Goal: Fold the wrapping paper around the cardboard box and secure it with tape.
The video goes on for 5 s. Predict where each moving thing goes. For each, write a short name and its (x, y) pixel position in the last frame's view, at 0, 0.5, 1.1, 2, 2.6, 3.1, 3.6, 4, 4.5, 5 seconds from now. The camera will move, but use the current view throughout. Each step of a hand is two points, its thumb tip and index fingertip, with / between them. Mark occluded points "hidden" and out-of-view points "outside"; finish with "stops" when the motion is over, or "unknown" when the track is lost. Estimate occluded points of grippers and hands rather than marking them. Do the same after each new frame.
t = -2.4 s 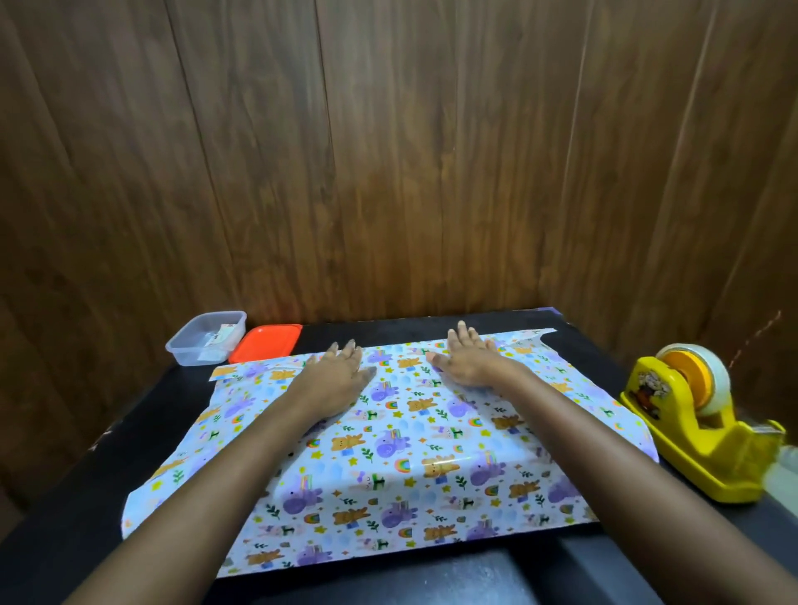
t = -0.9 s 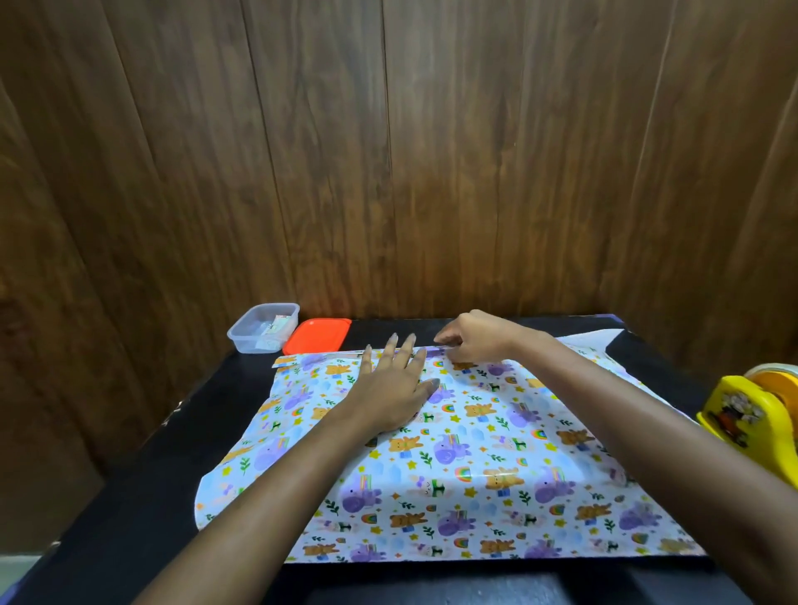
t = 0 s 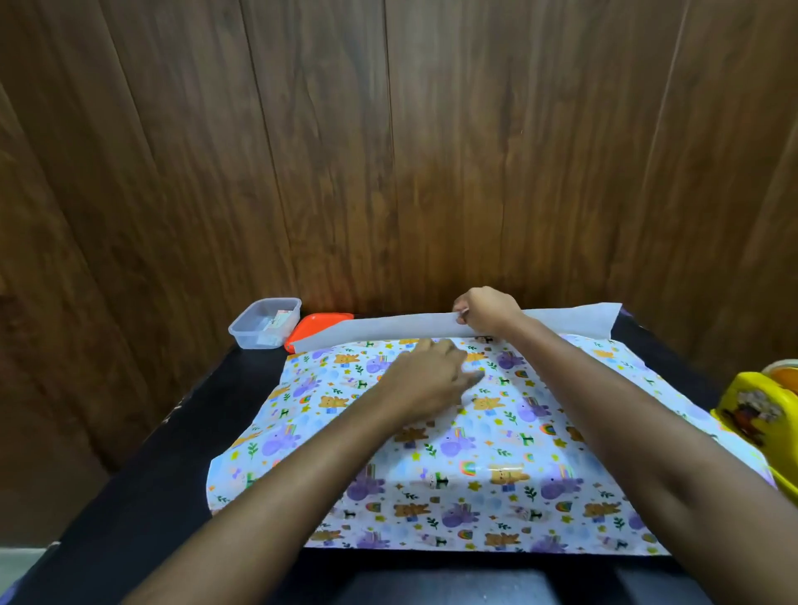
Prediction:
cardboard box in patterned wrapping paper: (459, 439) (467, 454) (471, 473) (476, 454) (475, 452) (474, 453) (466, 455) (454, 448) stops
left hand: (481, 368)/(463, 356) (489, 350)/(453, 342) (492, 362)/(459, 353) (478, 356)/(442, 343) (449, 388)/(422, 351) (487, 390)/(457, 356) (504, 380)/(469, 354) stops
right hand: (465, 313)/(456, 319) (466, 314)/(459, 317) (459, 336)/(453, 332) (485, 352)/(462, 348) (447, 362)/(447, 335) (505, 357)/(494, 334) (576, 358)/(557, 354) outside outside outside

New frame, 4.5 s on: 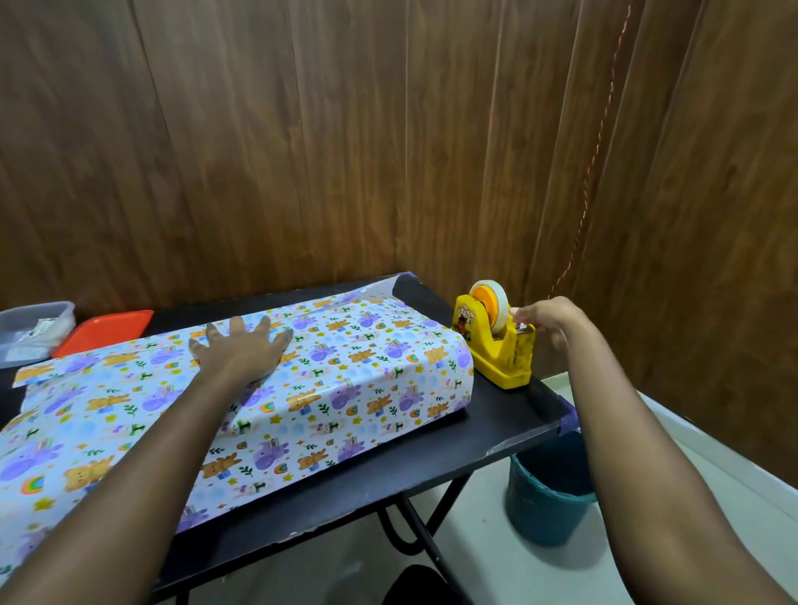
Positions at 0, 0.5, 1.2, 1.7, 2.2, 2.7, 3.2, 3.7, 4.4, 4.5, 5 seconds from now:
cardboard box in patterned wrapping paper: (256, 399) (254, 398) (254, 399) (255, 396) (254, 398) (261, 402) (276, 402) (272, 405) (273, 401) (272, 401) (249, 391)
piece of clear tape: hidden (525, 331) (524, 333) (525, 330) (524, 335) (368, 304) (236, 314) (245, 325) (257, 329) (263, 328) hidden
left hand: (290, 330)/(261, 316) (290, 331)/(261, 316) (291, 330)/(261, 316) (292, 329)/(262, 314) (291, 329)/(263, 315) (268, 346)/(234, 318) (264, 352)/(232, 320) (266, 350)/(233, 320) (265, 351)/(233, 323) (264, 351)/(235, 325) (376, 312)/(376, 316)
right hand: (506, 315)/(519, 318) (524, 334)/(530, 342) (522, 336)/(522, 342) (522, 335)/(523, 344) (520, 341)/(520, 338) (364, 311)/(369, 317) (246, 313)/(241, 319) (253, 325)/(253, 334) (264, 331)/(288, 335) (273, 333)/(286, 334) (451, 295)/(453, 304)

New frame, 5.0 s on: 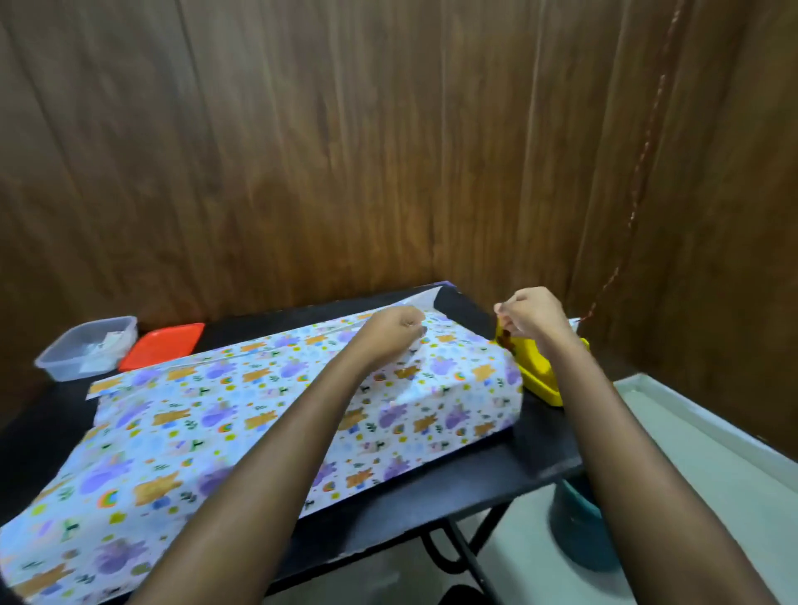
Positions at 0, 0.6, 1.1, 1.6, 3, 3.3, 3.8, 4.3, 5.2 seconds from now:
cardboard box in patterned wrapping paper: (287, 414) (287, 414) (287, 414) (287, 414) (287, 414) (287, 414) (287, 414) (287, 414) (311, 415)
piece of clear tape: hidden hidden hidden (580, 344) (580, 345) (581, 344) (581, 349) (580, 345) (372, 308)
left hand: (422, 327)/(422, 332) (532, 325)/(532, 321) (528, 325)/(529, 319) (509, 322)/(514, 316) (486, 316)/(491, 312) (475, 313)/(481, 309) (455, 314)/(460, 311) (485, 319)/(491, 316) (368, 333)/(354, 316)
right hand: (498, 309)/(501, 318) (560, 336)/(568, 337) (575, 322)/(570, 326) (573, 346)/(572, 361) (574, 346)/(574, 361) (576, 349)/(571, 358) (577, 352)/(574, 365) (577, 345)/(574, 368) (373, 309)/(380, 318)

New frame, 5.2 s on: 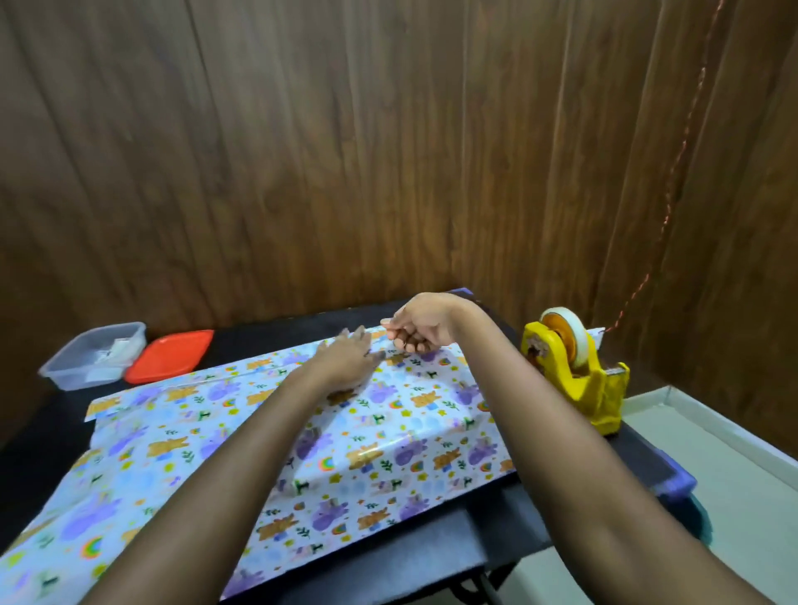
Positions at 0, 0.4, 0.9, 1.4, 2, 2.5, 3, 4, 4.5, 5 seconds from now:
piece of clear tape: (385, 324) (368, 334) (377, 338) (365, 316) (369, 320) (372, 325) (371, 325) (385, 321) (369, 327) (381, 337)
left hand: (381, 351)/(365, 331) (381, 350)/(359, 329) (383, 351)/(360, 329) (351, 301)/(369, 313) (361, 319)/(367, 322) (368, 325)/(377, 321) (365, 338)/(364, 344) (340, 310)/(341, 321) (364, 350)/(362, 331) (364, 353)/(359, 332)
right hand: (386, 325)/(394, 337) (374, 335)/(374, 340) (376, 339)/(392, 346) (354, 281)/(370, 318) (357, 277)/(377, 325) (364, 275)/(377, 326) (365, 325)/(383, 347) (388, 318)/(390, 326) (363, 325)/(376, 330) (378, 337)/(387, 343)

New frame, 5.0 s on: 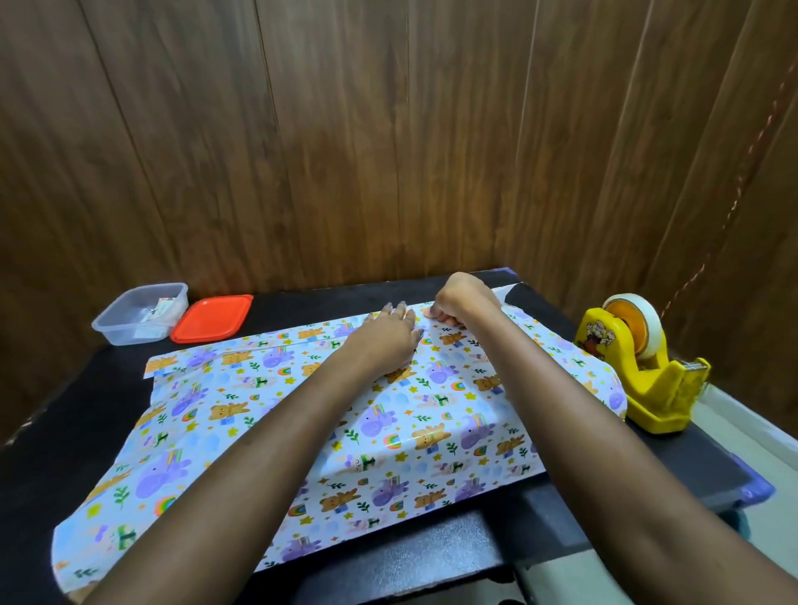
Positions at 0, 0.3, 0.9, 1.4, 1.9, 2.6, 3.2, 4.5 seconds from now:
cardboard box in patterned wrapping paper: (377, 417) (377, 417) (348, 396) (348, 396) (348, 396) (348, 396) (348, 396) (369, 413)
piece of clear tape: hidden hidden hidden hidden (691, 363) (697, 365) (665, 359) (310, 328)
left hand: (415, 329)/(408, 306) (415, 328)/(407, 306) (498, 308)/(503, 320) (626, 335)/(631, 341) (623, 336)/(625, 336) (607, 338)/(613, 338) (568, 329)/(577, 330) (326, 358)/(300, 328)
right hand: (428, 312)/(440, 319) (438, 315)/(469, 336) (585, 302)/(586, 310) (664, 353)/(679, 352) (687, 370)/(701, 377) (687, 365)/(692, 385) (664, 357)/(663, 375) (315, 301)/(309, 308)

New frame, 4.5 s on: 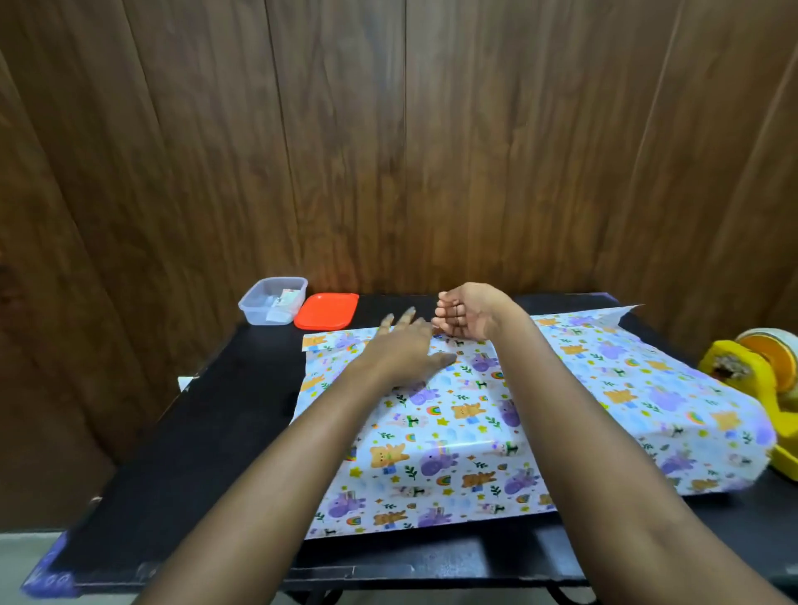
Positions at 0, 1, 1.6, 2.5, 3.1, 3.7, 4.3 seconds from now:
piece of clear tape: (435, 326) (402, 332) (398, 340) (406, 340) hidden hidden hidden
left hand: (453, 354)/(424, 325) (424, 365)/(383, 329) (423, 369)/(382, 332) (421, 369)/(382, 332) (444, 362)/(419, 326) (467, 378)/(439, 370) (428, 397)/(464, 362)
right hand: (440, 303)/(438, 308) (409, 328)/(407, 333) (406, 339)/(405, 346) (407, 341)/(432, 359) (464, 330)/(465, 311) (514, 342)/(505, 324) (534, 337)/(544, 350)

